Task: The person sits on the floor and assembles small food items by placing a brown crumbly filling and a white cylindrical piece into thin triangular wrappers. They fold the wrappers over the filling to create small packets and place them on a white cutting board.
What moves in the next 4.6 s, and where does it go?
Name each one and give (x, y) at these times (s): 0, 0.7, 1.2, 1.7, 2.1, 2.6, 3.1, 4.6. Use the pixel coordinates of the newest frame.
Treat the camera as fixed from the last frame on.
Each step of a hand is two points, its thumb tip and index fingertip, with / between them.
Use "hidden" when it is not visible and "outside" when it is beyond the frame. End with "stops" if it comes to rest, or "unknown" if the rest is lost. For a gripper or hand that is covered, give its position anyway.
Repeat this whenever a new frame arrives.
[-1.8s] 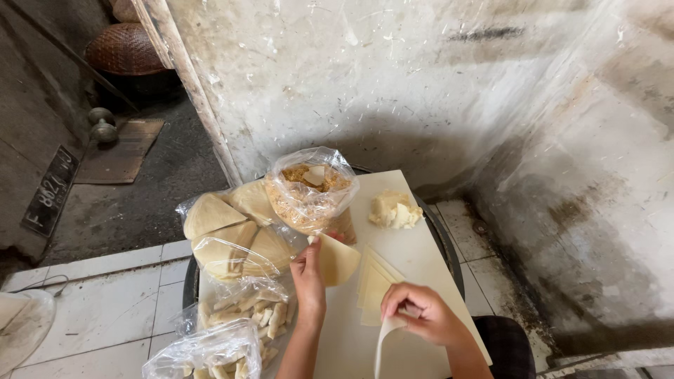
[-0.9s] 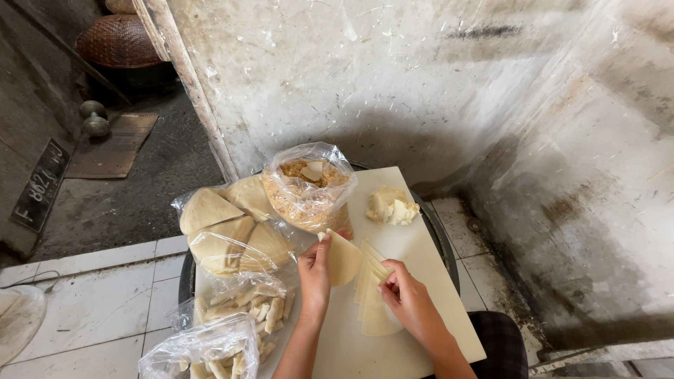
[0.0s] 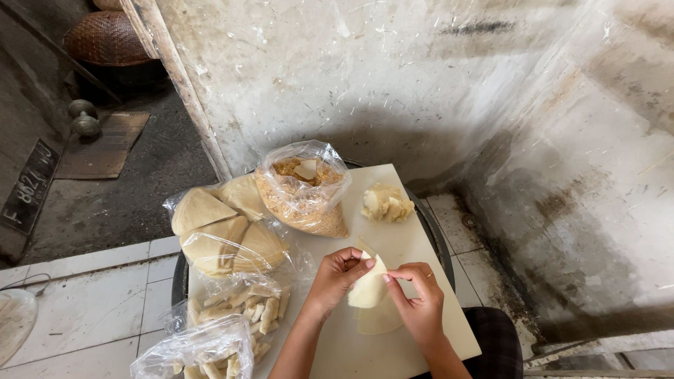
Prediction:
stack of triangular wrappers: (368, 283) (340, 256) (342, 260) (343, 260) (356, 278) (365, 290) (344, 262) (360, 287)
thin triangular wrapper: hidden (354, 354) (373, 320) (373, 322) (377, 325) (377, 325) hidden hidden
left hand: (370, 263)/(371, 265) (323, 236)/(328, 239) (324, 237)/(327, 242) (328, 239)/(330, 242) (353, 249)/(356, 251) (372, 265)/(373, 267) (332, 237)/(336, 240) (365, 256)/(372, 260)
right hand: (386, 277)/(392, 273) (364, 342)/(368, 339) (383, 307)/(388, 293) (383, 308)/(388, 290) (385, 297)/(396, 275) (388, 289)/(391, 283) (383, 325)/(384, 320) (385, 284)/(387, 277)

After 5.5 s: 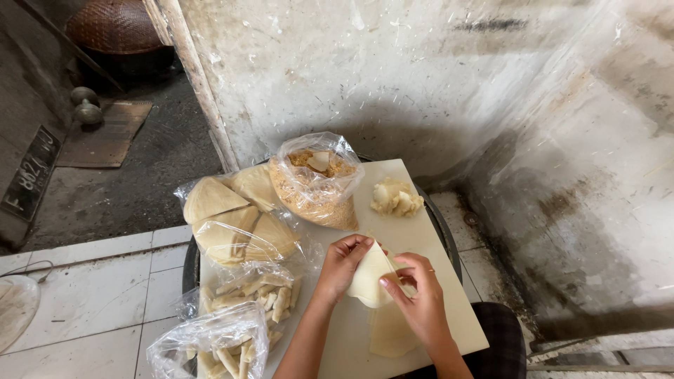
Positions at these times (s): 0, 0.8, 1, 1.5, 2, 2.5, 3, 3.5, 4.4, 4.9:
stack of triangular wrappers: (371, 277) (361, 259) (356, 259) (349, 266) (347, 266) (349, 265) (342, 270) stops
thin triangular wrapper: hidden (407, 316) (394, 352) (390, 334) (388, 336) (389, 335) (404, 347) stops
left hand: (369, 240)/(377, 246) (350, 228)/(359, 236) (347, 228)/(347, 232) (335, 229)/(330, 233) (333, 231)/(328, 230) (331, 233)/(327, 230) (339, 237)/(339, 226) (400, 359)/(384, 326) (396, 342)/(371, 323) (387, 332)/(374, 326)
right hand: (382, 280)/(397, 258) (416, 310)/(415, 304) (397, 330)/(396, 309) (394, 314)/(398, 293) (391, 318)/(398, 297) (391, 317)/(401, 296) (394, 320)/(406, 294) (395, 318)/(410, 293) (414, 217)/(408, 192) (404, 219)/(388, 197)

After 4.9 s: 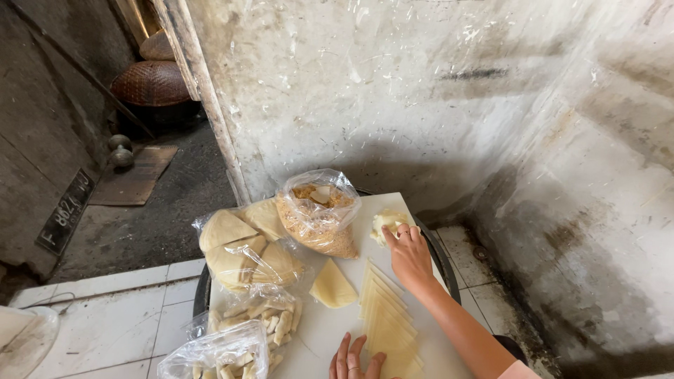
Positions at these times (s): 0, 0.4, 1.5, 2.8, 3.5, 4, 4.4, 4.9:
left hand: (388, 358)/(376, 353) (400, 373)/(378, 350) (387, 371)/(382, 353) (386, 370)/(382, 352) (386, 371)/(383, 353) (386, 373)/(383, 353) (378, 333)/(363, 298) (377, 332)/(361, 300)
right hand: (401, 247)/(385, 227) (399, 250)/(385, 236) (414, 338)/(397, 330) (429, 323)/(396, 319) (423, 305)/(376, 318) (415, 285)/(370, 301) (418, 287)/(372, 299) (421, 279)/(378, 273)

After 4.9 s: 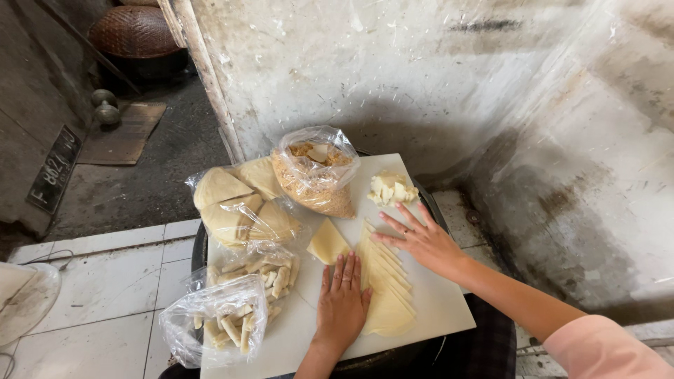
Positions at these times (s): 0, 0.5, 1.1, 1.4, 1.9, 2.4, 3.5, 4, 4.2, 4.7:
left hand: (370, 289)/(355, 259) (367, 296)/(354, 259) (367, 297)/(356, 261) (376, 300)/(354, 259) (396, 343)/(382, 330) (378, 298)/(360, 261) stops
right hand: (415, 238)/(372, 232) (411, 292)/(377, 291) (410, 265)/(366, 260) (409, 259)/(364, 256) (409, 256)/(364, 255) (407, 255)/(363, 257) (401, 209)/(385, 200) (399, 262)/(371, 252) (402, 268)/(372, 254) (403, 257)/(366, 256)

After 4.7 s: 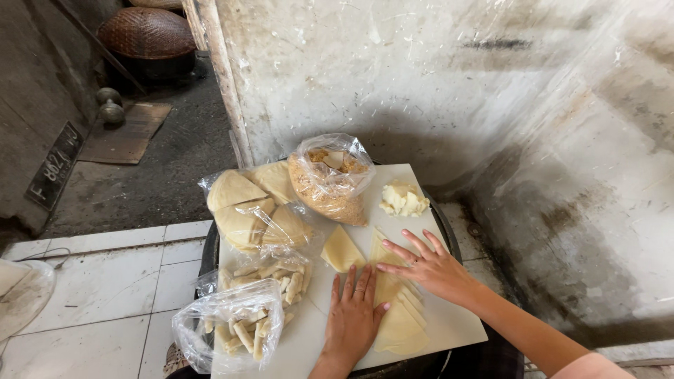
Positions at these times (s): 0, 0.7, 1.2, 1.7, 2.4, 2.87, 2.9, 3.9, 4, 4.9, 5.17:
left hand: (388, 303)/(372, 270) (390, 303)/(372, 271) (390, 304)/(371, 270) (390, 305)/(371, 270) (388, 305)/(370, 272) (388, 304)/(370, 269) (388, 304)/(370, 268) (381, 299)/(370, 268) (380, 299)/(370, 268) (393, 324)/(374, 283) (390, 321)/(367, 285)
right hand: (414, 267)/(378, 265) (414, 227)/(374, 217) (416, 254)/(382, 233) (414, 258)/(372, 240) (425, 272)/(385, 245) (405, 274)/(373, 249) (401, 273)/(370, 250) (438, 281)/(400, 252) (428, 282)/(395, 254) (423, 335)/(399, 323) (409, 369)/(405, 329)

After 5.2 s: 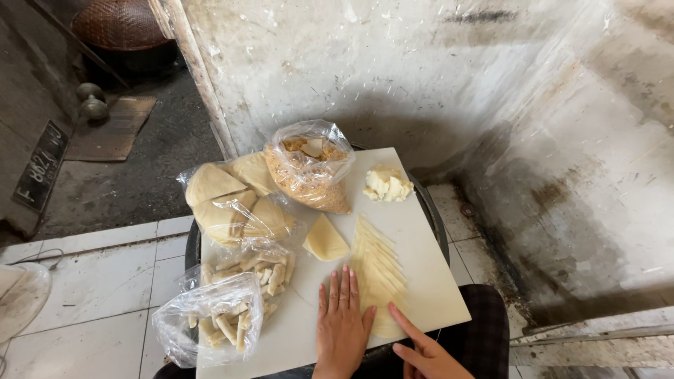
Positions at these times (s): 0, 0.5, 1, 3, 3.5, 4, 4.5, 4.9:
left hand: (373, 304)/(349, 270) (369, 300)/(345, 269) (371, 301)/(342, 269) (359, 318)/(386, 326) (360, 324)/(380, 333) (356, 325)/(367, 334) (353, 327)/(355, 336) (343, 313)/(338, 321)
right hand: (394, 349)/(391, 311) (426, 348)/(413, 299) (405, 355)/(390, 310) unknown

